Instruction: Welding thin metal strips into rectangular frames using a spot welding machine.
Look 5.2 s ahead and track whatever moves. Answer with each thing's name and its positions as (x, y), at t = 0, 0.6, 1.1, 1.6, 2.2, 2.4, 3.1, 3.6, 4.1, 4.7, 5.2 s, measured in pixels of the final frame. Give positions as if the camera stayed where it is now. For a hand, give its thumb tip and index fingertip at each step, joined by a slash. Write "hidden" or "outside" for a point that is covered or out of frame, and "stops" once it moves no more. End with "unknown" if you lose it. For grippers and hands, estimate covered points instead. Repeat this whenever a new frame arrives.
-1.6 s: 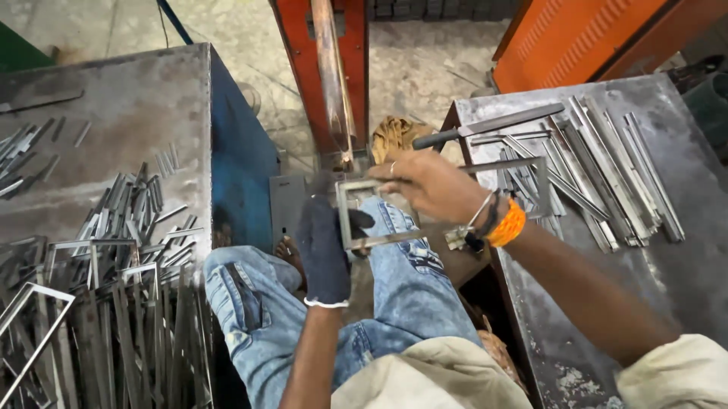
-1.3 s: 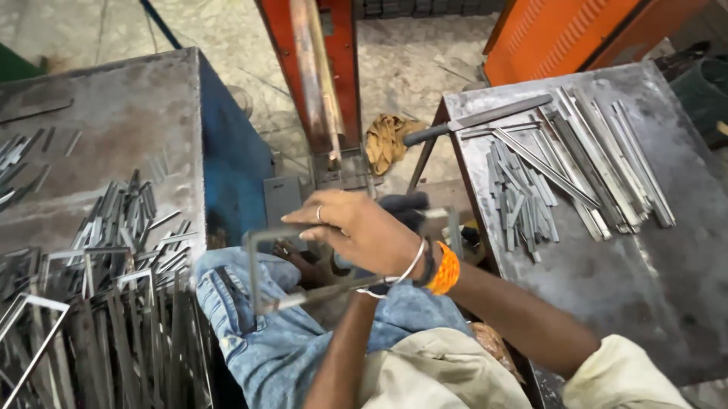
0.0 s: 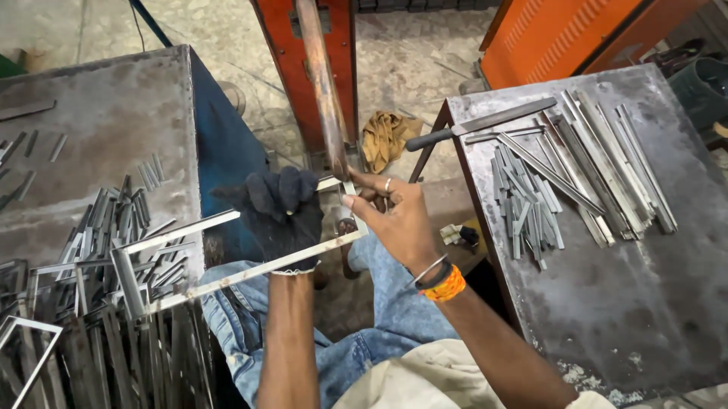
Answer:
rectangular metal frame: (245, 248) (196, 266) outside outside hidden hidden hidden hidden hidden hidden hidden
left hand: (224, 189)/(265, 215) (208, 192)/(249, 213) (11, 346)/outside (84, 308)/(63, 310) (380, 218)/(372, 202) (422, 224)/(416, 206) (434, 237)/(428, 221) (447, 248)/(441, 229) (456, 252)/(450, 234) (465, 257)/(461, 241) (475, 259)/(471, 242)
right hand: (348, 204)/(349, 173) (345, 210)/(351, 181) (326, 254)/(326, 248) (342, 252)/(341, 248) (456, 183)/(457, 179) (530, 171)/(531, 167) (559, 188)/(562, 189) (553, 200)/(558, 197) (573, 204)/(569, 201) (562, 214)/(562, 212) (569, 214)/(571, 213)

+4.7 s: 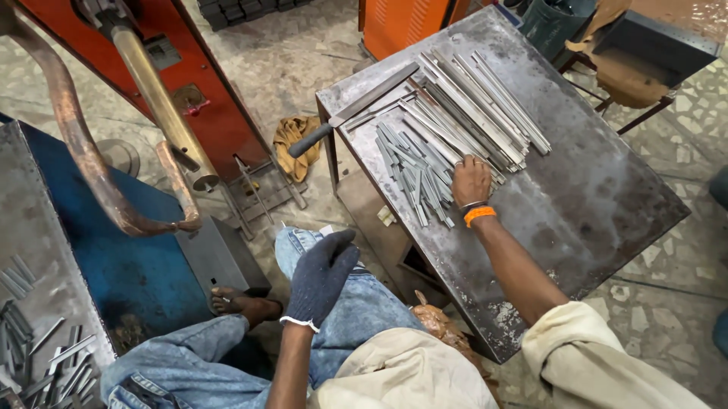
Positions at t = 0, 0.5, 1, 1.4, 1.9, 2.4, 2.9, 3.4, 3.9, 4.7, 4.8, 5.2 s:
long silver metal strip: hidden hidden (460, 148) (340, 207) (306, 231) (289, 269) (174, 312) (76, 338) (56, 313) (63, 311) (103, 303) (335, 232)
short gray metal strip: hidden hidden hidden hidden hidden (408, 154) (287, 236) (215, 244) (199, 227) (197, 226) (221, 223) hidden
left hand: (354, 252)/(350, 235) (363, 250)/(360, 234) (365, 250)/(361, 234) (346, 207)/(346, 196) (313, 214)/(317, 209) (311, 237)/(308, 226) (223, 269)/(221, 259) (149, 282)/(144, 273) (130, 255)/(121, 243) (126, 261)/(126, 248) (137, 272)/(134, 256) (296, 266)/(294, 259)
right hand: (459, 172)/(459, 170) (463, 171)/(465, 169) (468, 163)/(473, 165) (381, 240)/(387, 228) (412, 157)/(418, 156) (402, 155)/(407, 154) (293, 254)/(286, 223) (223, 262)/(207, 225) (199, 238)/(191, 207) (200, 237)/(197, 175) (227, 238)/(226, 177) (312, 263)/(294, 229)

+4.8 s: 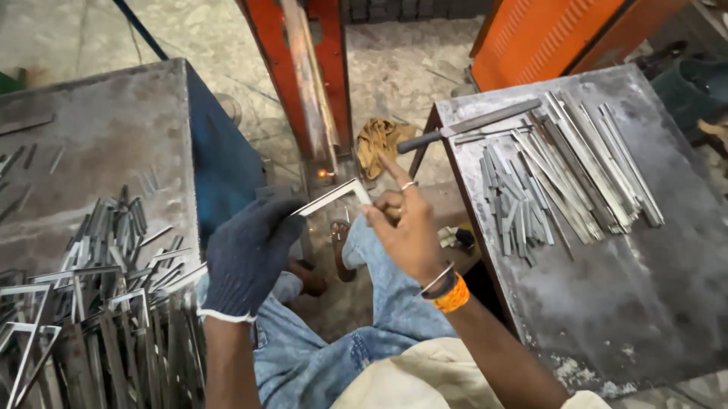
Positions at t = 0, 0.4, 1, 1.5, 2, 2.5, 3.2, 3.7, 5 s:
long silver metal strip: (259, 235) (455, 237) (536, 199) (532, 188) (432, 229) (434, 180) (439, 178) (440, 179) (340, 248)
short gray metal strip: (364, 197) hidden hidden hidden hidden (539, 207) (550, 200) (546, 200) (263, 183)
short gray metal strip: hidden hidden hidden (511, 178) (443, 186) (327, 198) (331, 197) (336, 203) (427, 270)
left hand: (295, 218)/(294, 204) (408, 258)/(404, 250) (402, 248)/(395, 243) (420, 247)/(415, 237) (332, 235)/(337, 224) (328, 202)/(309, 171) (337, 193)/(331, 183) (343, 209)/(332, 189) (327, 231)/(335, 223)
right hand: (365, 213)/(382, 157) (424, 260)/(423, 223) (503, 188)/(511, 183) (500, 182)/(515, 184) (415, 236)/(422, 215) (391, 189)/(394, 170) (401, 187)/(400, 172) (405, 193)/(404, 178) (538, 210)/(541, 210)

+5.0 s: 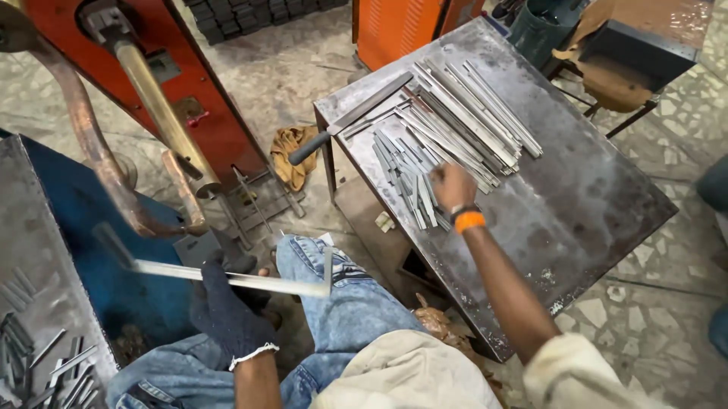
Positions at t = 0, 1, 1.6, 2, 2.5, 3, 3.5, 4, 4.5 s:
long silver metal strip: (231, 278) (182, 341) (197, 351) (196, 353) (200, 354) (206, 348) (306, 194) (323, 213) (324, 211)
short gray metal strip: (114, 244) (113, 232) (142, 236) (143, 237) (149, 238) (147, 238) (212, 239) stops
short gray metal strip: (328, 268) (294, 392) outside outside outside outside (360, 112) (381, 146) (385, 143)
long rust-spotted metal strip: (440, 173) (313, 258) (259, 298) (260, 300) (260, 303) (260, 296) (272, 145) (291, 162) (292, 162)
left hand: (208, 267)/(219, 255) (167, 317)/(132, 294) (179, 323)/(159, 297) (180, 325)/(157, 298) (185, 325)/(172, 299) (193, 323)/(155, 298) (273, 269)/(254, 256) (210, 233)/(198, 223) (207, 230)/(195, 217)
right hand: (431, 173)/(434, 172) (299, 251)/(295, 208) (250, 296)/(231, 252) (249, 293)/(230, 251) (249, 299)/(234, 256) (253, 293)/(233, 248) (253, 194)/(232, 162) (245, 204)/(223, 192) (247, 201)/(225, 190)

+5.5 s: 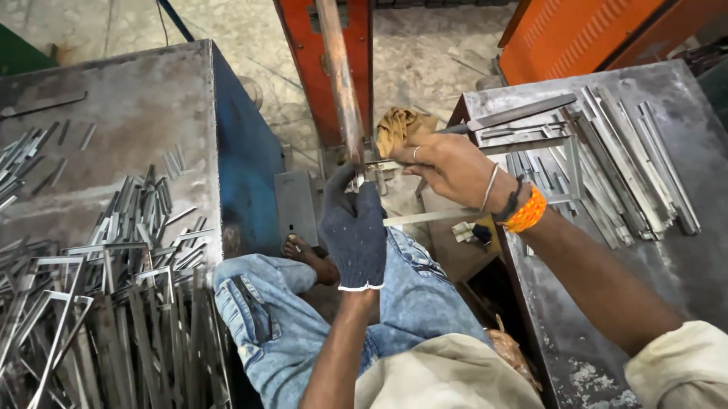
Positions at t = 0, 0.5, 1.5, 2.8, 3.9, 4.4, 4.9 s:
long silver metal strip: (466, 211) (439, 249) (285, 307) (261, 250) hidden hidden hidden
short gray metal strip: (362, 191) (342, 223) (154, 320) (138, 251) hidden hidden hidden
short gray metal strip: (572, 167) (543, 218) (394, 233) (369, 187) hidden hidden hidden
long rust-spotted metal strip: (461, 152) (442, 189) (265, 246) (245, 192) hidden hidden hidden
left hand: (366, 187)/(350, 167) (350, 218)/(372, 224) (255, 221)/(293, 250) (250, 157)/(272, 197) (229, 265)/(220, 258) (448, 257)/(441, 242) (455, 249)/(451, 236)
right hand: (407, 175)/(392, 154) (389, 208)/(376, 184) (381, 231)/(387, 194) (361, 182)/(370, 160) (390, 242)/(400, 242) (561, 199)/(564, 197) (582, 198)/(585, 199)

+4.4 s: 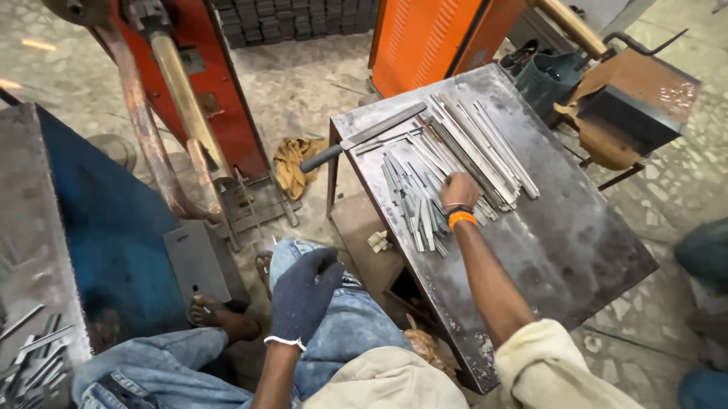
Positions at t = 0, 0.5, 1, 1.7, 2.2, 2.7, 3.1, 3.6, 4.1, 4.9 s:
long silver metal strip: hidden (447, 170) (344, 238) (221, 289) (120, 314) (76, 309) (71, 285) (81, 284) (176, 270) (461, 198)
short gray metal strip: hidden hidden hidden (424, 198) (232, 239) (220, 232) (214, 218) (222, 223) (285, 211) hidden
left hand: (339, 266)/(332, 254) (344, 256)/(341, 245) (340, 218)/(343, 209) (242, 254)/(239, 244) (175, 265)/(173, 253) (164, 258)/(160, 242) (151, 239)/(152, 226) (157, 240)/(158, 226) (175, 285)/(177, 266) (306, 259)/(300, 251)
right hand: (443, 185)/(445, 182) (456, 180)/(458, 180) (362, 251)/(361, 242) (426, 192)/(424, 195) (242, 247)/(233, 218) (227, 242)/(210, 211) (219, 229)/(207, 202) (224, 233)/(212, 202) (291, 220)/(293, 177) (447, 192)/(454, 187)

